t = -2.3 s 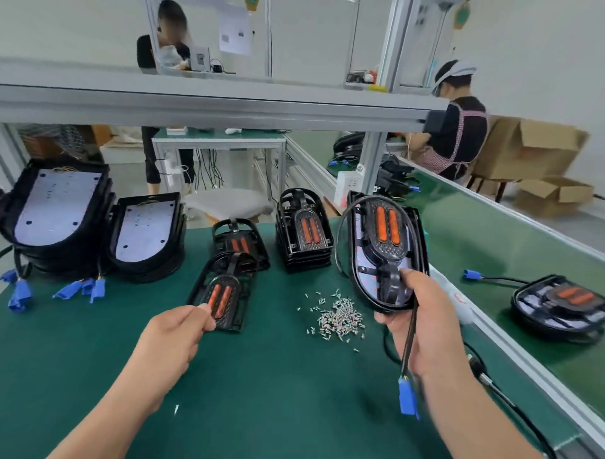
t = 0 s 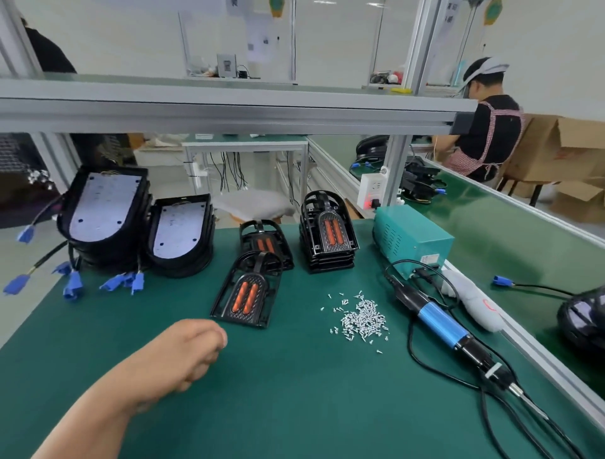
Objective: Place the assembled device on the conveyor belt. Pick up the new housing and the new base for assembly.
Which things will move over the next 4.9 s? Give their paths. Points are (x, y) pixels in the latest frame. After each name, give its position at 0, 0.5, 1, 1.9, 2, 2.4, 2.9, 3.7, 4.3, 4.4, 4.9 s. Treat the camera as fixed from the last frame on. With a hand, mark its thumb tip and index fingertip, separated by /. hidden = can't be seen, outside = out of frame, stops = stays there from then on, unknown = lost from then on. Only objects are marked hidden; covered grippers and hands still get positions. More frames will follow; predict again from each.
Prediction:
black base with white LED board and cable: (105, 207) (105, 207) (105, 207) (105, 207) (105, 207) (102, 204) (115, 197) (208, 248) (342, 316) (334, 328) (267, 363)
handful of small silver screws: hidden hidden hidden (209, 323) (206, 315) (193, 318) (181, 317) hidden hidden hidden hidden

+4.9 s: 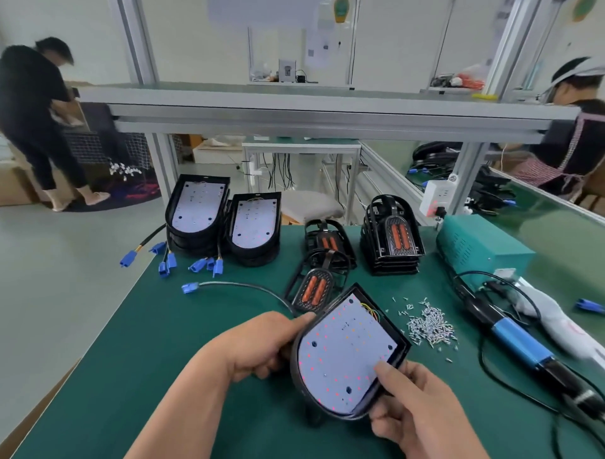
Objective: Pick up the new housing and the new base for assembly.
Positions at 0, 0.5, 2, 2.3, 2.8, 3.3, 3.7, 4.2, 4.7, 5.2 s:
black base with white LED board and cable: (348, 352) (341, 362) (364, 374) (363, 376) (374, 387) (369, 383) stops
black housing frame with orange reflectors: (317, 285) (317, 285) (322, 283) (367, 259) (377, 373) (376, 386) (373, 385) (371, 375) stops
blue and black electric screwdriver: (523, 344) (523, 344) (523, 344) (523, 344) (523, 344) (523, 344) (523, 344) (523, 344) (516, 332) (522, 338)
left hand: (316, 311)/(287, 344) (306, 333)/(282, 342) (333, 349)/(325, 352) (321, 347)/(322, 349) (322, 325)/(311, 349) (330, 360)/(323, 361) (330, 363)/(321, 362) (330, 360)/(319, 360) (326, 355)/(313, 356) (305, 322)/(312, 339)
right hand: (371, 374)/(379, 374) (367, 396)/(371, 391) (346, 281)/(345, 282) (377, 251)/(364, 247) (351, 330)/(347, 333) (345, 344)/(345, 343) (360, 379)/(342, 332) (383, 348)/(361, 318) (491, 333)/(501, 316) (508, 345)/(531, 343)

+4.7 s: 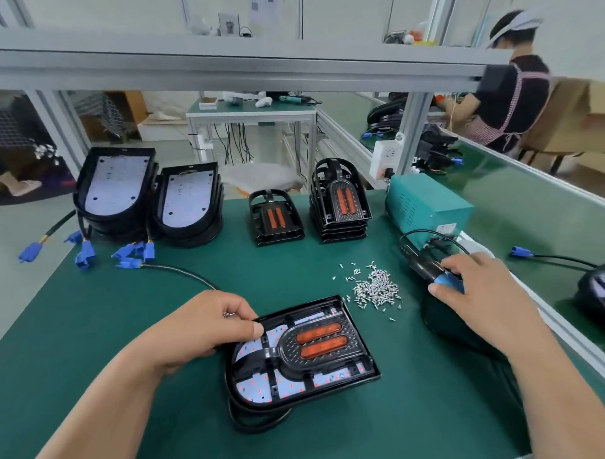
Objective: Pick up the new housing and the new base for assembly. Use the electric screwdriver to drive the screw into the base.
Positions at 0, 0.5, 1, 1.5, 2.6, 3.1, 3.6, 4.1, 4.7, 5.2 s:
blue and black electric screwdriver: (452, 285) (457, 290) (477, 250) (383, 212) (356, 220) (358, 222) (357, 221) (348, 216) (342, 216) (347, 224)
handful of small silver screws: (229, 314) (233, 307) (237, 299) (242, 292) hidden (255, 295) hidden hidden hidden hidden
left hand: (263, 332)/(252, 334) (244, 300)/(253, 317) (234, 279)/(241, 282) (246, 281)/(266, 281) (256, 282)/(270, 281) (264, 283)/(272, 290) (269, 293)/(281, 288) (273, 295)/(282, 289) (274, 301)/(278, 291) (274, 299)/(283, 289)
right hand: (431, 288)/(441, 270) (447, 298)/(468, 293) (462, 233)/(449, 238) (367, 194)/(370, 199) (345, 198)/(345, 203) (349, 202)/(349, 206) (348, 199)/(348, 204) (349, 192)/(342, 199) (345, 192)/(338, 199) (347, 199)/(340, 209)

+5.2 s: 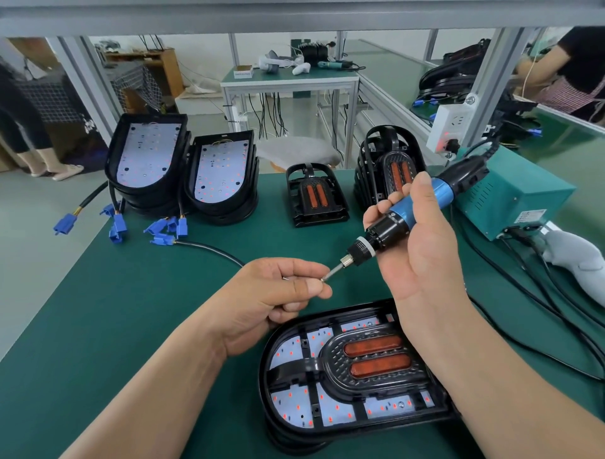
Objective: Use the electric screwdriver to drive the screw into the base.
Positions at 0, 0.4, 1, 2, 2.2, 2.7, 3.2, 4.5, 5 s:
blue and black electric screwdriver: (416, 206) (462, 201) (455, 198) (446, 197) (450, 196) (437, 201) (427, 203) (450, 208) (445, 207)
handful of small silver screws: hidden (285, 293) (289, 301) hidden hidden hidden hidden (287, 279) (281, 285)
small silver screw: (322, 280) (365, 287) (383, 308) (379, 309) (380, 310) (379, 310) (379, 311) hidden hidden
left hand: (317, 293)/(327, 281) (325, 308)/(323, 307) (322, 316)/(318, 319) (323, 316)/(321, 318) (324, 317)/(322, 317) (324, 317)/(322, 320) (325, 316)/(322, 318) (295, 262)/(301, 268) (300, 256)/(313, 271)
right hand: (413, 175)/(401, 187) (445, 172)/(440, 179) (434, 176)/(427, 169) (419, 186)/(405, 168) (422, 184)/(409, 167) (407, 190)/(393, 169) (396, 201)/(388, 184) (432, 185)/(425, 172) (427, 185)/(421, 173)

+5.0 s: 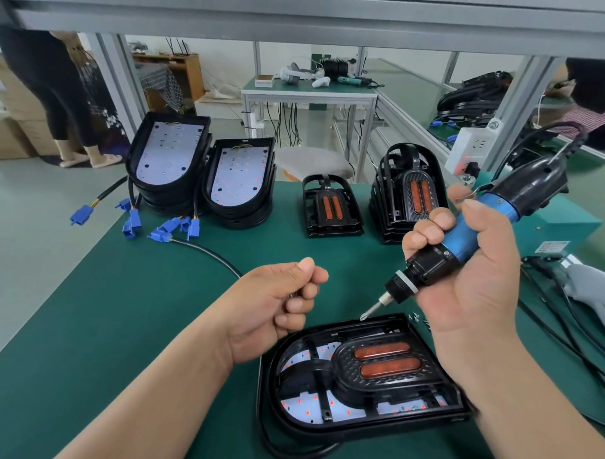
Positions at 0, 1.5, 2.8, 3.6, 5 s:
blue and black electric screwdriver: (471, 230) (445, 205) (438, 215) (384, 224) (402, 221)
small silver screw: hidden (333, 292) (333, 301) (322, 344) (315, 355)
left hand: (315, 267)/(327, 284) (333, 308)/(335, 294) (301, 298)/(314, 297) (299, 345)/(302, 350) (300, 342)/(303, 350)
right hand: (453, 206)/(448, 193) (426, 178)/(423, 169) (419, 188)/(417, 189) (351, 216)/(347, 192) (367, 217)/(367, 184)

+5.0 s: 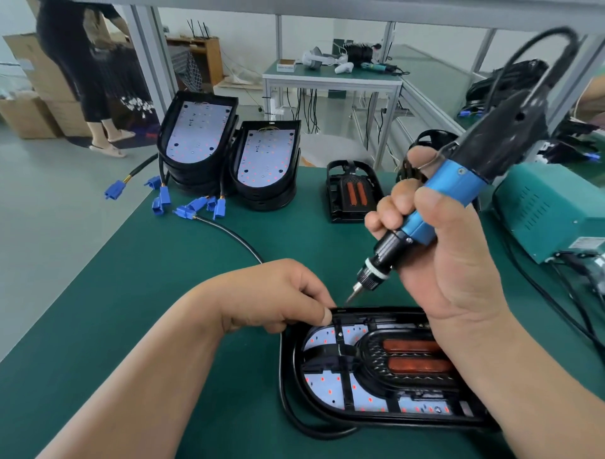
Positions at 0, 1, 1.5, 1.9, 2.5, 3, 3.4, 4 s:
blue and black electric screwdriver: (441, 203) (467, 202) (466, 205) (464, 205) (470, 206) (464, 202) (478, 191) (479, 186)
small silver screw: hidden (350, 287) (346, 288) (349, 292) (351, 287) (353, 272) (353, 268) (354, 276)
left hand: (325, 321)/(327, 329) (335, 288)/(352, 290) (336, 294)/(348, 292) (342, 294)/(352, 291) (344, 292)/(354, 286) (346, 277)/(353, 271) (346, 273)/(353, 265) (350, 279)/(361, 269)
right hand: (405, 198)/(406, 164) (443, 182)/(446, 167) (441, 183)/(445, 170) (440, 184)/(441, 170) (447, 183)/(448, 175) (460, 174)/(448, 183) (474, 164)/(461, 168) (467, 165)/(458, 158)

